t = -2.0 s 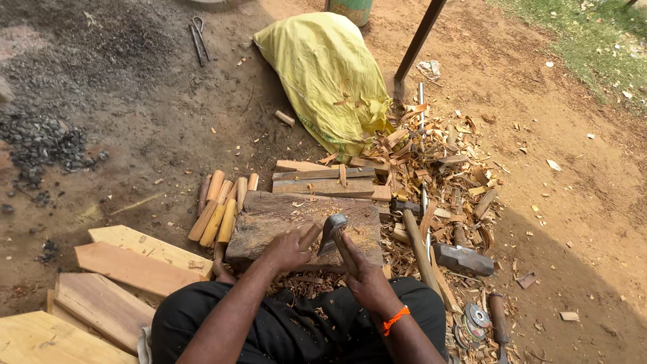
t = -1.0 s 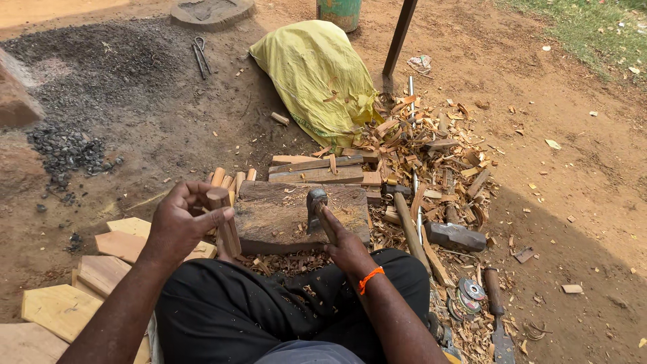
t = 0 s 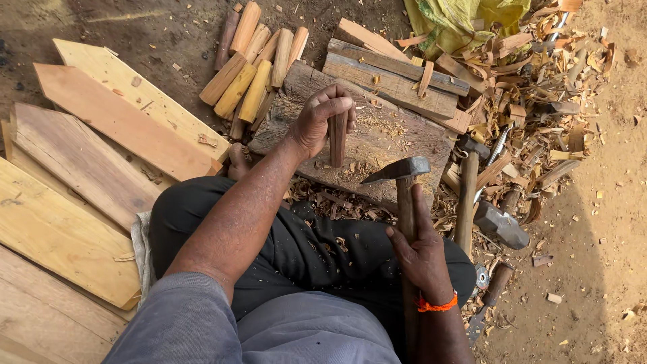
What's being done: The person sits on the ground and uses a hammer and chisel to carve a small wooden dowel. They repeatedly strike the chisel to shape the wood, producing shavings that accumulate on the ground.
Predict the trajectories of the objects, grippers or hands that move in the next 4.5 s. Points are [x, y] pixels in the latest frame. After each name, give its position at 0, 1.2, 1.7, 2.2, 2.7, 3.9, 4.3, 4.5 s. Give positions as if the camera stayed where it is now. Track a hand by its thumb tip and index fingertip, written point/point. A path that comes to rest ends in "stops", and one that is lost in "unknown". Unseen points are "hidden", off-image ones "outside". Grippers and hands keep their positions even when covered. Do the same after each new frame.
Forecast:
steel-headed adze with wooden handle: [405, 200] [381, 171] [391, 169] [397, 177] [396, 176] [359, 182] [357, 188] [370, 185]
short dark brown wooden dowel: [338, 135] [341, 152] [340, 151] [340, 149] [339, 148] stops
left hand: [347, 102]/[349, 104] [360, 114]/[358, 121] [359, 114]/[357, 119] [360, 114]/[355, 120] [356, 110]/[352, 118] [346, 106]/[346, 112] [350, 106]/[348, 114] [344, 93]/[351, 115]
right hand: [389, 231]/[419, 187] [374, 210]/[400, 153] [377, 211]/[407, 154] [381, 215]/[408, 161] [382, 216]/[406, 162] [353, 220]/[366, 166] [358, 223]/[370, 170] [367, 220]/[379, 169]

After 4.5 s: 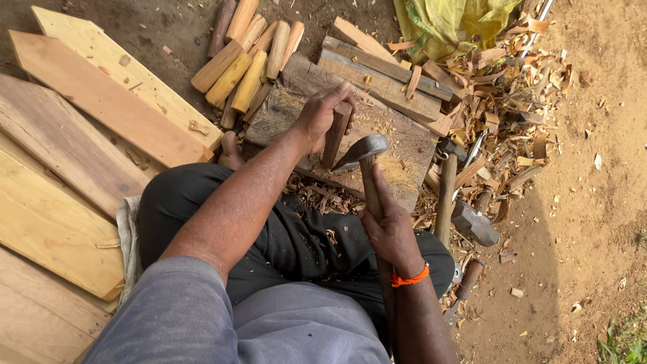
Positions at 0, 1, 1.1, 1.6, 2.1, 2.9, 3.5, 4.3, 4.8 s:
steel-headed adze with wooden handle: [369, 179] [392, 161] [403, 160] [423, 169] [430, 174] [384, 165] [413, 176] [371, 179] [366, 186]
left hand: [348, 82]/[352, 106] [364, 105]/[359, 114] [364, 106]/[359, 114] [364, 107]/[355, 118] [362, 106]/[355, 117] [359, 99]/[352, 111] [356, 100]/[348, 113] [351, 97]/[344, 109] [346, 83]/[348, 109]
right hand: [363, 213]/[379, 164] [381, 201]/[422, 146] [385, 202]/[425, 145] [393, 207]/[439, 151] [399, 208]/[445, 154] [371, 203]/[399, 150] [383, 213]/[420, 159] [361, 220]/[381, 169] [358, 223]/[378, 173]

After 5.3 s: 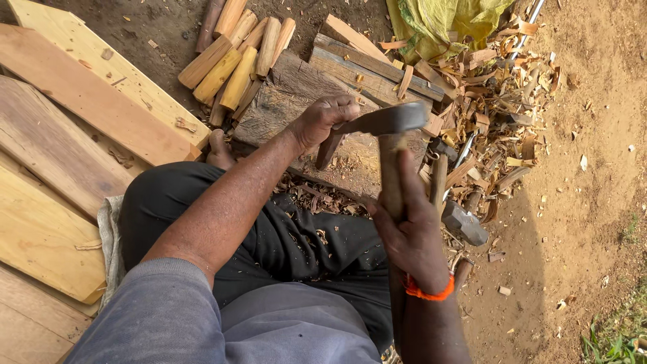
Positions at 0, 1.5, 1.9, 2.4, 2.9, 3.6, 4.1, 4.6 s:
steel-headed adze with wooden handle: [390, 162] [354, 180] [359, 172] [355, 175] [349, 184] [385, 181] [372, 180] [352, 181]
left hand: [357, 108]/[346, 119] [355, 104]/[344, 115] [352, 103]/[345, 116] [347, 100]/[340, 110] [351, 99]/[342, 111] [342, 96]/[337, 106] [345, 106]/[340, 107] [353, 105]/[344, 109]
right hand: [376, 207]/[413, 152] [353, 214]/[370, 161] [355, 211]/[383, 154] [348, 209]/[371, 155] [344, 218]/[362, 166] [365, 219]/[392, 169] [359, 219]/[382, 169] [354, 221]/[368, 173]

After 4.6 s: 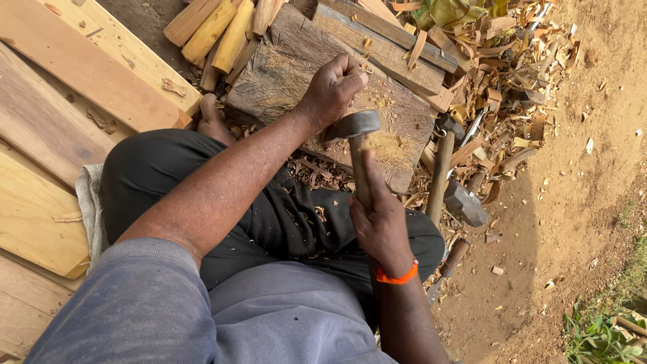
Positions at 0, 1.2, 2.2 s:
steel-headed adze with wooden handle: [359, 162] [388, 149] [394, 152]
right hand: [358, 204]/[378, 155] [369, 194]/[403, 139] [377, 195]/[416, 140]

